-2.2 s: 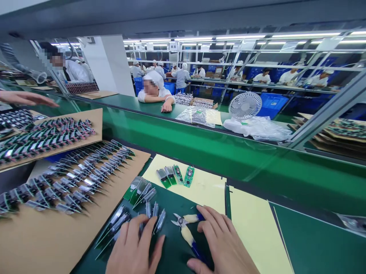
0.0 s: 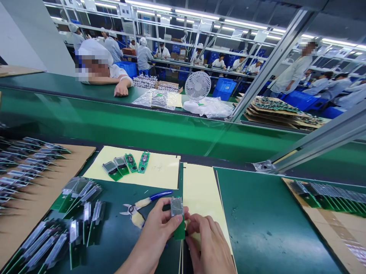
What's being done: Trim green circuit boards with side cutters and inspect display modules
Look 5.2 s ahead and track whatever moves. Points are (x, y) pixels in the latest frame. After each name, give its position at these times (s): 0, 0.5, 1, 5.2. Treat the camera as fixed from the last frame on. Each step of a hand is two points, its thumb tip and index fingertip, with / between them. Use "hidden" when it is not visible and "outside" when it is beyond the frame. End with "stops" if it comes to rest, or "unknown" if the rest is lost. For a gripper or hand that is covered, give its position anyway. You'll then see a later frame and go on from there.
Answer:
green circuit board with display module: (178, 215) (176, 220) (175, 225) (184, 226)
right hand: (197, 235)/(187, 221) (194, 235)/(188, 223) (216, 212)/(214, 209) (190, 227)/(189, 223)

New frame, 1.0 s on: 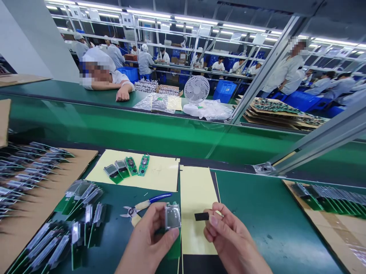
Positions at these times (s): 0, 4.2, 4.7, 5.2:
green circuit board with display module: (173, 227) (181, 228) (184, 227) (189, 234)
left hand: (183, 225)/(175, 209) (186, 222)/(178, 209) (186, 221)/(181, 204) (191, 225)/(186, 212)
right hand: (213, 214)/(212, 211) (187, 229)/(187, 226) (188, 230)/(188, 230) (186, 236)/(194, 234)

